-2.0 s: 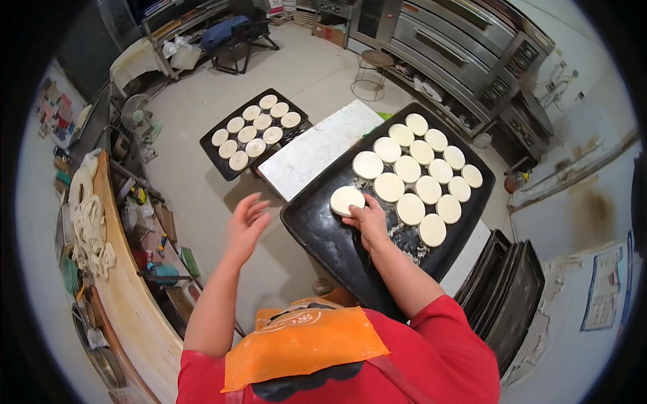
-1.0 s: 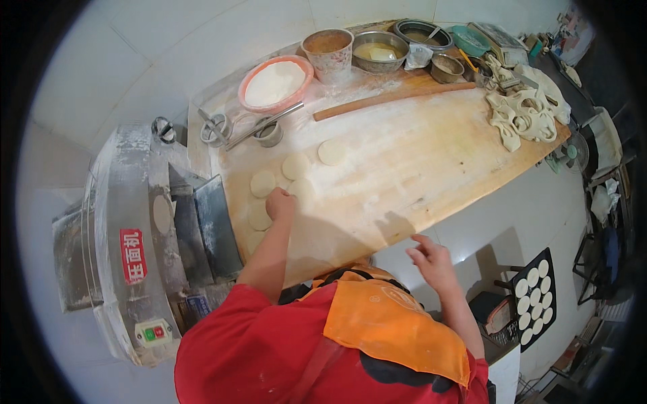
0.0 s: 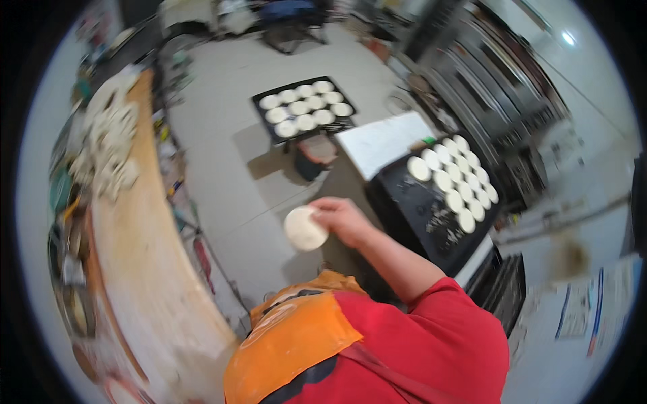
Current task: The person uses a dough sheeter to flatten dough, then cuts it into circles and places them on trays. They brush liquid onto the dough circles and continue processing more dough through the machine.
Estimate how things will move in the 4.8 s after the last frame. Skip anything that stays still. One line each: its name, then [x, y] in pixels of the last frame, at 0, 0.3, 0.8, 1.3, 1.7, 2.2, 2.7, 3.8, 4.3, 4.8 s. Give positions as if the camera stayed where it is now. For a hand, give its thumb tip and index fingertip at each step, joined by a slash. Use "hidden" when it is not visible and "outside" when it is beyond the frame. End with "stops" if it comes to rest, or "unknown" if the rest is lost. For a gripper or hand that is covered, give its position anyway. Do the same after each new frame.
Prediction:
round dough disc: [305, 228] [447, 217] [445, 205] stops
round dough disc: hidden hidden hidden hidden [171, 370] [233, 290] [381, 199] [422, 190] hidden hidden
round dough disc: hidden hidden hidden hidden hidden [245, 389] [245, 389] [245, 389] [245, 389] [241, 345]
left hand: [180, 383]/[170, 381] [146, 324]/[140, 325] [410, 214]/[406, 195] [236, 290]/[220, 283] [166, 350]/[162, 357] [199, 348]/[182, 350] [182, 393]/[178, 396] [309, 220]/[304, 205] [244, 401]/outside [235, 375]/[228, 373]
right hand: [316, 217]/[310, 212] [446, 224]/[447, 218] [448, 230]/[449, 222] [450, 205]/[448, 199] [297, 211]/[290, 206] [230, 285]/[229, 281] [393, 198]/[393, 188] [414, 211]/[417, 204] [307, 220]/[301, 216] [231, 352]/[223, 347]

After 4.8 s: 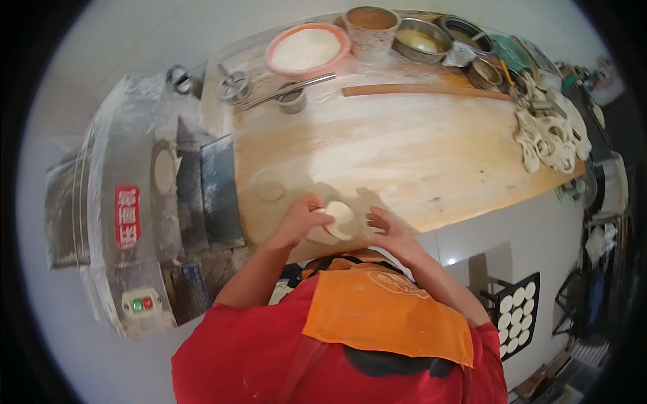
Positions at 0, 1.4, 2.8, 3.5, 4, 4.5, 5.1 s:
round dough disc: [340, 219] [394, 397] hidden outside hidden hidden hidden
round dough disc: [269, 185] hidden [449, 280] outside hidden hidden hidden
left hand: [329, 221]/[328, 209] [443, 399]/[451, 400] [453, 271]/[458, 266] [516, 338]/[512, 335] [586, 165]/[582, 162] [522, 66]/[516, 70] [511, 102]/[509, 107]
right hand: [369, 235]/[369, 222] outside [449, 300]/[469, 294] outside [564, 290]/[573, 281] [573, 160]/[576, 156] [571, 149]/[570, 148]

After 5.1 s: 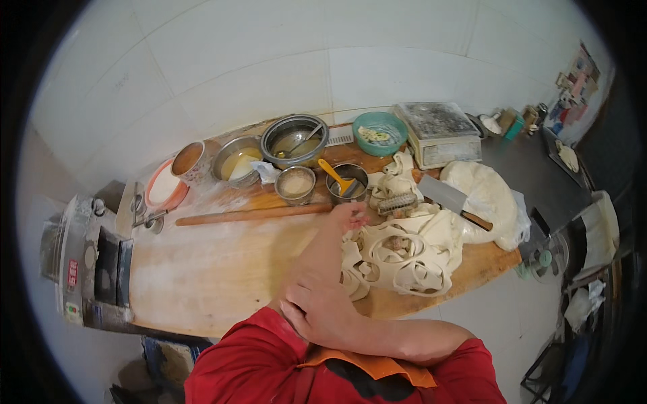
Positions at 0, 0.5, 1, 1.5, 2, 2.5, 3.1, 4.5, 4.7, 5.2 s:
steel cup with handle: [347, 183] [312, 198] [256, 221] [283, 193] [274, 196] [295, 171] [295, 156] [299, 158] [296, 170] [331, 243]
yellow-handled pastry brush: [338, 179] [322, 183] [263, 211] [287, 180] [285, 184] [308, 163] [306, 147] [307, 146] [306, 158] [348, 233]
small steel bowl: [295, 185] [295, 185] [311, 187] [350, 172] [350, 172] [350, 172] [350, 172] [350, 172] [350, 172] hidden
metal ladle: [300, 141] [300, 141] [300, 141] [300, 142] [298, 134] [305, 124] [291, 106] [301, 105] [312, 117] hidden
left hand: [358, 201]/[359, 207] [294, 221]/[304, 229] [239, 237]/[243, 248] [271, 209]/[274, 224] [259, 213]/[262, 228] [267, 173]/[263, 190] [272, 160]/[270, 176] [275, 164]/[273, 182] [271, 182]/[269, 199] [291, 248]/[285, 260]
right hand: [289, 297]/[295, 293] [321, 207]/[324, 210] [335, 182]/[340, 184] [323, 141]/[325, 134] [321, 130]/[325, 127] [343, 111]/[344, 116] [338, 102]/[341, 102] [353, 100]/[352, 103] [349, 116]/[349, 119] [348, 237]/[356, 223]

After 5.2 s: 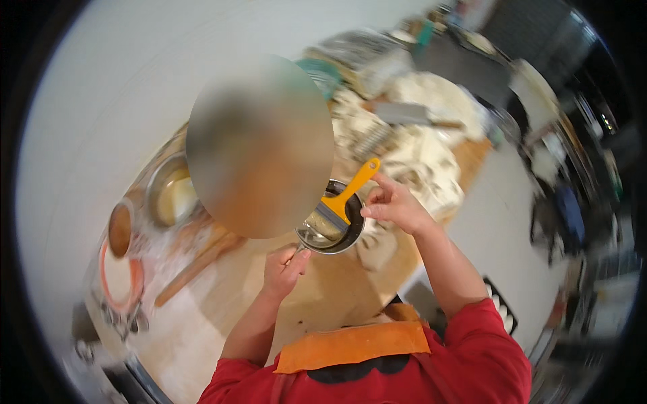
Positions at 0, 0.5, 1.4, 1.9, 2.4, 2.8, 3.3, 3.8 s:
steel cup with handle: [330, 218] [449, 330] outside outside outside outside outside outside
yellow-handled pastry brush: [342, 199] [474, 353] outside outside outside outside outside outside
left hand: [305, 251]/[304, 266] [424, 333]/[409, 337] outside outside outside outside outside outside
right hand: [366, 203]/[360, 184] [480, 353]/[480, 350] outside outside outside outside outside outside

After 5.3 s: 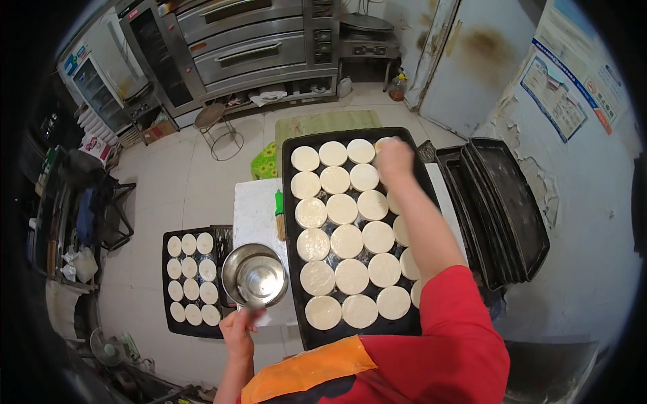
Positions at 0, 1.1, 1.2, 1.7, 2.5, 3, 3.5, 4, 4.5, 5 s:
black baking tray: [359, 234] [359, 234] [359, 234] [359, 234] [359, 234] [359, 234] [359, 234] [339, 256] [324, 262] [312, 257]
round dough disc: [317, 278] [317, 278] [317, 278] [317, 278] [317, 278] [317, 278] [317, 278] [289, 278] [268, 284] [284, 305]
round dough disc: [351, 276] [351, 276] [351, 276] [351, 276] [351, 276] [351, 276] [351, 276] [324, 287] [300, 294] [312, 303]
round dough disc: [384, 271] [384, 271] [384, 271] [384, 271] [384, 271] [384, 271] [384, 271] [355, 290] [331, 298] [339, 297]
round dough disc: [409, 264] [409, 264] [409, 264] [409, 264] [409, 264] [409, 264] [409, 264] [381, 299] [355, 305] [352, 290]
round dough disc: [322, 312] [322, 312] [322, 312] [322, 312] [322, 312] [322, 312] [322, 312] [290, 319] [265, 322] [278, 340]
round dough disc: [359, 310] [359, 310] [359, 310] [359, 310] [359, 310] [359, 310] [359, 310] [327, 325] [298, 332] [311, 339]
round dough disc: [393, 302] [393, 302] [393, 302] [393, 302] [393, 302] [393, 302] [393, 302] [358, 333] [329, 338] [325, 331]
round dough disc: [418, 294] [418, 294] [418, 294] [418, 294] [418, 294] [418, 294] [418, 294] [395, 312] [378, 331] [390, 322]
steel cup with handle: [255, 276] [311, 222] [307, 226] [263, 277] outside outside hidden hidden hidden hidden
yellow-handled pastry brush: [381, 147] [393, 123] [338, 128] [403, 137] outside outside hidden hidden hidden hidden
left hand: [243, 310]/[256, 317] [283, 271]/[290, 287] [276, 276]/[285, 294] [244, 318]/[257, 335] outside outside [265, 340]/[266, 338] [272, 331]/[261, 338] [244, 320]/[244, 314] [253, 250]/[261, 244]
right hand: [382, 150]/[382, 150] [389, 128]/[391, 129] [334, 138]/[335, 141] [391, 128]/[392, 127] outside [298, 393]/[292, 393] [377, 310]/[376, 306] [373, 329]/[370, 324] [313, 392]/[305, 383] [345, 356]/[342, 344]

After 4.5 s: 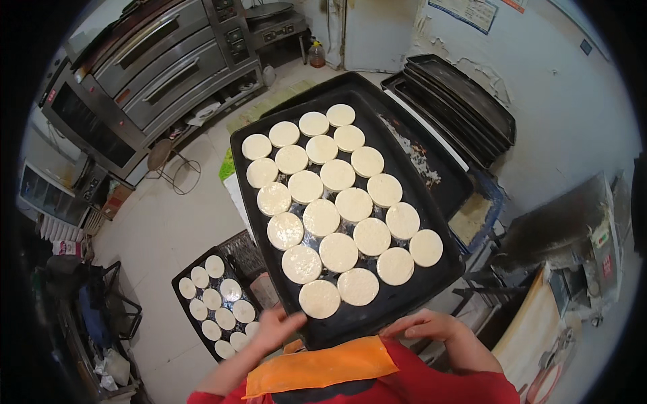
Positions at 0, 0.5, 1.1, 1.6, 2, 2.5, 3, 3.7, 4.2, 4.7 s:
black baking tray: [344, 212] [329, 216] [196, 315] [212, 325] [213, 326] [211, 343] [211, 343] hidden hidden hidden
round dough disc: [301, 264] [326, 276] [255, 304] [195, 345] [197, 338] hidden hidden hidden hidden hidden
round dough disc: [338, 252] [352, 257] [228, 316] [207, 341] [208, 335] hidden hidden hidden hidden hidden
round dough disc: [371, 236] [373, 236] [202, 325] [217, 334] [217, 329] hidden hidden hidden hidden hidden
round dough disc: [402, 220] [392, 216] [179, 331] [225, 327] [227, 326] hidden hidden hidden hidden hidden
round dough disc: [319, 299] [340, 310] [256, 336] [201, 362] [203, 355] hidden hidden hidden hidden hidden
round dough disc: [358, 287] [367, 290] [226, 345] [213, 358] [214, 352] hidden hidden hidden hidden hidden
round dough disc: [395, 266] [384, 267] [191, 350] [215, 353] [218, 351] hidden hidden hidden hidden hidden
round dough disc: [426, 247] [431, 236] [196, 354] [246, 340] [243, 336] hidden hidden hidden hidden hidden
left hand: [298, 312]/[293, 308] [270, 239]/[274, 231] [212, 367]/[209, 357] [243, 353]/[241, 351] [238, 350]/[242, 347] outside outside outside outside outside
right hand: [403, 340]/[389, 337] [409, 290]/[398, 283] [260, 283]/[263, 282] [286, 254]/[281, 249] [292, 252]/[289, 250] [238, 310]/[238, 306] outside outside outside outside

